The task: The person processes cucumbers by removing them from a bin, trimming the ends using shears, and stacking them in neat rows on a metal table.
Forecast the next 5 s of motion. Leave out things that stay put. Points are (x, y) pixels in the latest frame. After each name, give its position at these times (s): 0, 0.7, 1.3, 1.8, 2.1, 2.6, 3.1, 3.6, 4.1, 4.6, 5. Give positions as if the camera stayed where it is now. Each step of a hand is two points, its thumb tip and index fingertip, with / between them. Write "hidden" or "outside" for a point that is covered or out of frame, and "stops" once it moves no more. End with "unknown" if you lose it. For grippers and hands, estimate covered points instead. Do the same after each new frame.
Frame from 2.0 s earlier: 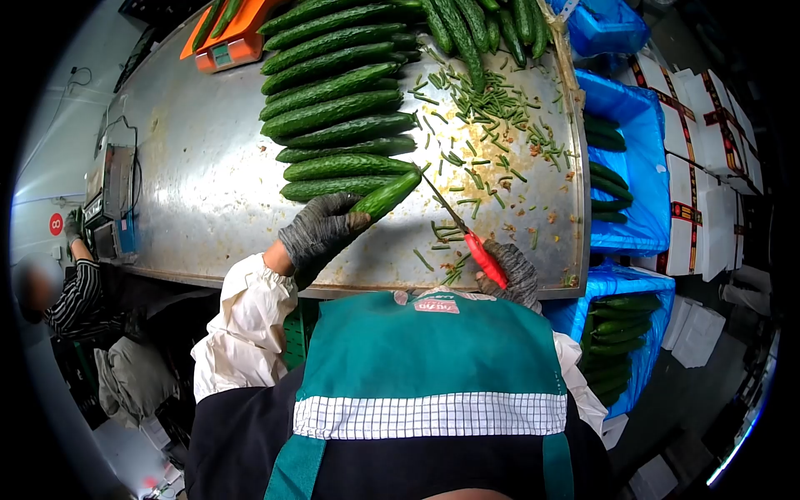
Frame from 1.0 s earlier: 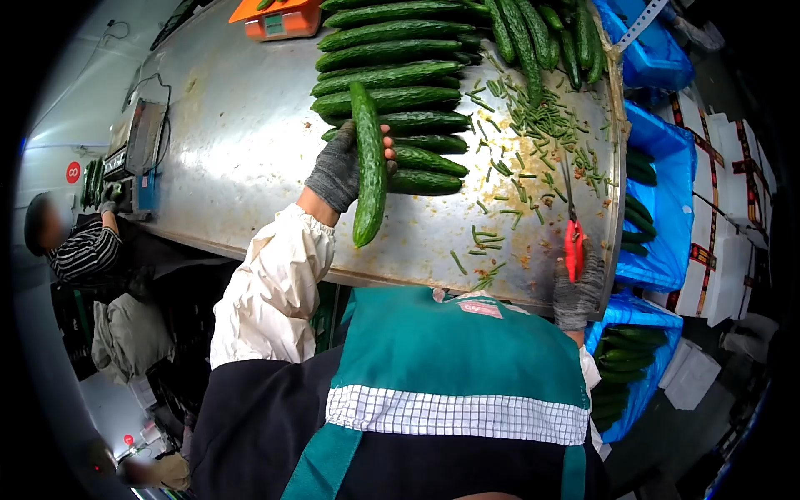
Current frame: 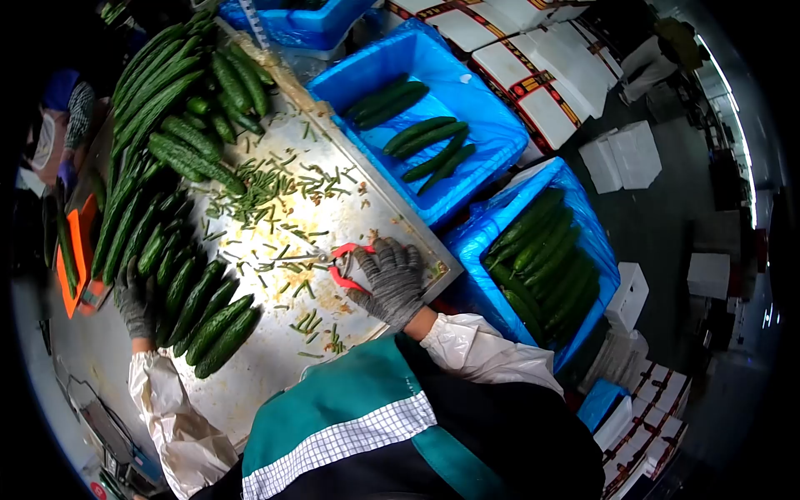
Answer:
long green cucumber: (152, 250) (137, 275) stops
left hand: (146, 279)/(131, 256) (159, 300)/(136, 283) (189, 310)/(162, 290) (194, 308)/(168, 289) (196, 309)/(170, 289) (227, 358)/(178, 351) (231, 351)/(183, 332) (227, 351)/(182, 331) (211, 335)/(168, 317) (210, 334)/(164, 318) (214, 341)/(168, 322)
right hand: (353, 292)/(359, 249) (458, 156)/(461, 155) (427, 198)/(427, 196) (418, 177)/(419, 177) (402, 170)/(397, 152) (346, 138)/(350, 112) (240, 344)/(196, 322) (235, 344)/(195, 322) (217, 328)/(182, 305) (220, 330)/(182, 301) (310, 289)/(310, 237)

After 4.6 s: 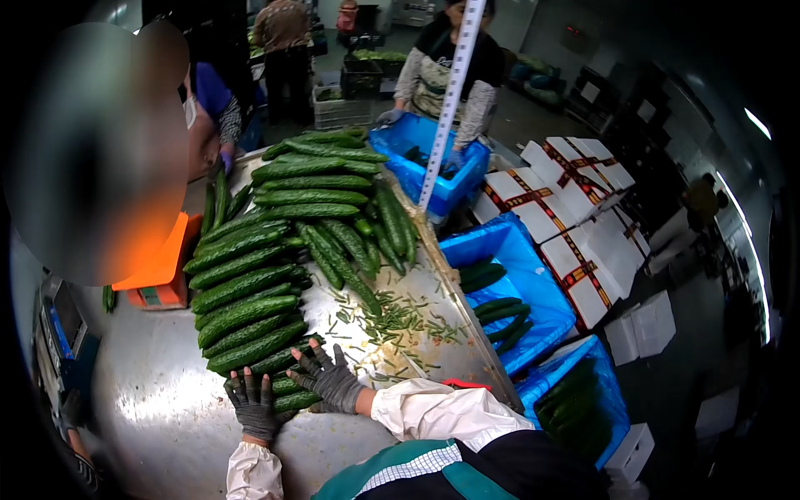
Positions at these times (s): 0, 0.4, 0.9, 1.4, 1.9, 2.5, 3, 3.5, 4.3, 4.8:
left hand: (295, 408)/(265, 373) (296, 415)/(273, 379) (348, 429)/(331, 393) (468, 416)/(481, 384) (465, 420)/(479, 388) (467, 423)/(470, 389) (465, 422)/(470, 389) (470, 420)/(470, 388) (475, 419)/(499, 402) (489, 416)/(500, 387)
right hand: (315, 408)/(290, 369) (434, 398)/(451, 362) (590, 452)/(590, 450) (580, 435)/(577, 435) (570, 408)/(584, 413) (562, 414)/(584, 417) (558, 416)/(583, 416) (548, 422)/(581, 411) (552, 419)/(583, 414) (562, 420)/(580, 418)

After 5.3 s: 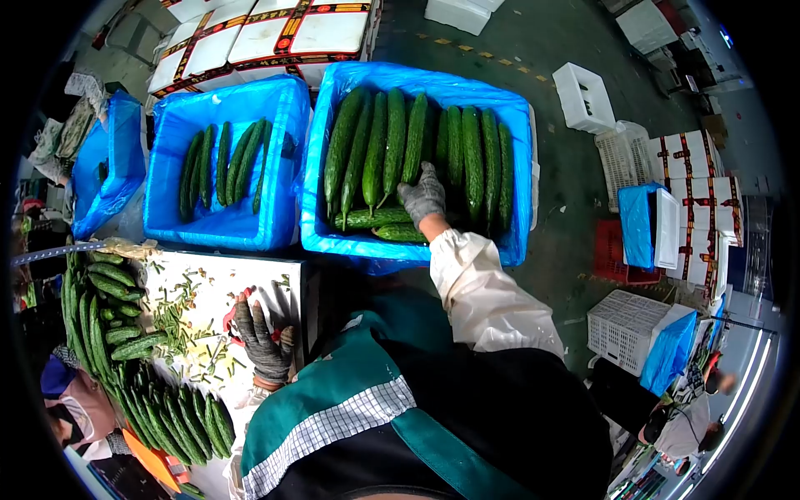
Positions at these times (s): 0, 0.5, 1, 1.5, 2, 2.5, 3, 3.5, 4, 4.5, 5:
long bumpy cucumber: (375, 217) (375, 217) (375, 217) (390, 218) (410, 222) (408, 206) (396, 154) (232, 238) (225, 354) (219, 380) (210, 390)
shorter green cucumber: (401, 232) (401, 232) (401, 232) (401, 232) (401, 232) (432, 235) (436, 227) (380, 218) (239, 348) (219, 376) (190, 378)
left hand: (288, 326)/(254, 302) (303, 309)/(277, 277) (356, 288)/(348, 247) (416, 244)/(422, 199) (431, 244)/(418, 201) (429, 215)/(417, 189) (406, 178)/(401, 142) (198, 211)/(218, 199) (184, 354)/(207, 358) (174, 403)/(191, 394) (165, 414)/(172, 404)
right hand: (399, 186)/(424, 162) (425, 207)/(434, 197) (410, 241)/(429, 196) (426, 219)/(433, 199) (475, 198)/(472, 197) (450, 244)/(459, 222) (461, 235)/(475, 221) (411, 242)/(398, 231) (231, 336)/(213, 343) (195, 357)/(172, 361) (268, 338)/(248, 312)

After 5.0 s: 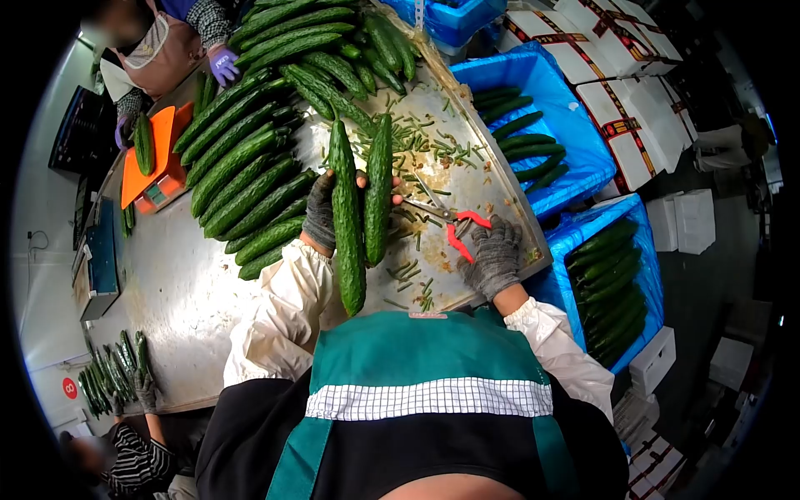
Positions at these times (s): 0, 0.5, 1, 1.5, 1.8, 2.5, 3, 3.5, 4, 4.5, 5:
red-handled shears: (451, 216) (460, 216) (483, 240) (482, 231) (470, 230) (465, 243) (456, 238) (476, 225) stops
long bumpy cucumber: (348, 215) (339, 224) (335, 225) (346, 238) (346, 247) (347, 255) (354, 260) (324, 206) (345, 205) (369, 200) (361, 188)
shorter green cucumber: (378, 190) (372, 195) (375, 208) (388, 230) (389, 240) (384, 244) (393, 247) (345, 173) (372, 163) (381, 170) (366, 167)
left hand: (330, 170)/(365, 181) (322, 173)/(357, 185) (325, 184)/(351, 208) (337, 205)/(366, 235) (344, 217)/(370, 245) (358, 227)/(377, 245) (367, 236)/(384, 251) (294, 152)/(330, 159) (304, 151)/(347, 141) (325, 147)/(360, 147) (312, 146)/(337, 148)
right hand: (464, 261)/(479, 229) (473, 252)/(479, 230) (492, 279)/(487, 259) (486, 267)/(490, 229) (479, 265)/(481, 229) (478, 273)/(478, 237) (470, 271)/(467, 235) (483, 255)/(493, 222) (418, 229)/(407, 235) (418, 211)/(412, 229) (439, 229)/(434, 236)

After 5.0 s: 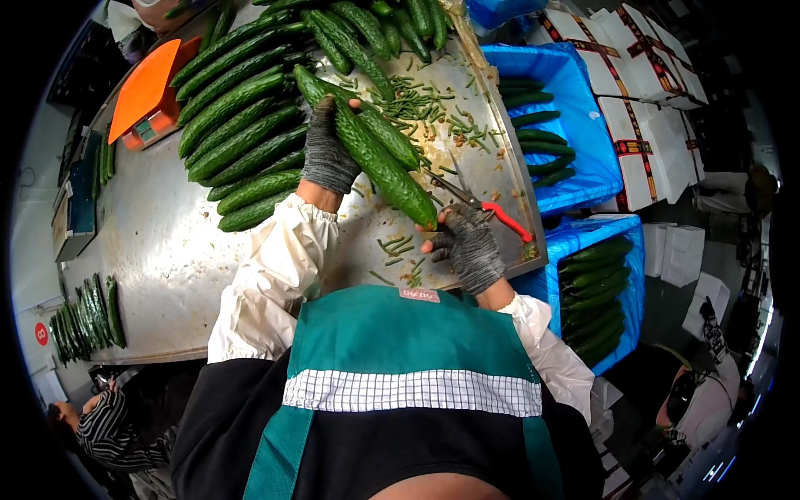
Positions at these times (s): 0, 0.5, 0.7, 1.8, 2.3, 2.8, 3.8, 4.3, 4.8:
long bumpy cucumber: (368, 150) (367, 149) (368, 149) (204, 22) hidden hidden hidden hidden hidden
shorter green cucumber: (381, 129) (381, 137) (382, 136) (236, 37) hidden hidden hidden hidden hidden
left hand: (326, 96)/(352, 103) (322, 100)/(344, 109) (323, 99)/(343, 108) (219, 71)/(210, 37) (239, 83)/(235, 52) (223, 91)/(218, 56) (327, 62)/(345, 20) (436, 135)/(475, 108) (439, 147)/(467, 113)
right hand: (446, 209)/(438, 215) (445, 205)/(449, 203) (444, 209)/(454, 203) (485, 233)/(483, 233) (467, 240)/(469, 243) (455, 243)/(470, 226) (582, 342)/(600, 350) (607, 327)/(609, 350) (606, 329)/(606, 350)

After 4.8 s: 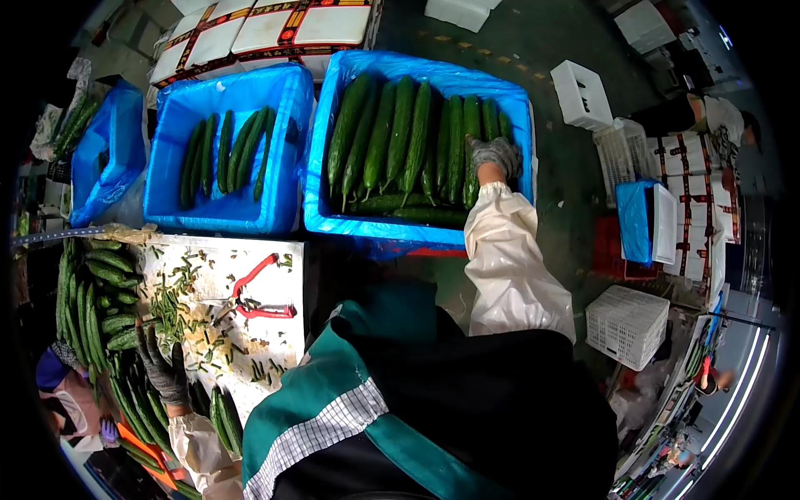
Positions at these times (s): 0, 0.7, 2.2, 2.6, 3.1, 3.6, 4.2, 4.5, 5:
red-handled shears: (238, 304) (238, 304) (238, 304) (238, 304) (238, 304) (238, 304) (236, 300) (245, 291) (205, 317)
pair of green cucumbers: (498, 144) (497, 140) (150, 383) (148, 433) (157, 450) (173, 443) (173, 432) (175, 432) (162, 429)
right hand: (467, 138)/(503, 143) (456, 152)/(502, 133) (235, 354)/(197, 302) (201, 378)/(172, 352) (144, 373)/(146, 373) (150, 357)/(153, 355) (262, 318)/(233, 299) (274, 306)/(247, 286) (228, 349)/(214, 323)

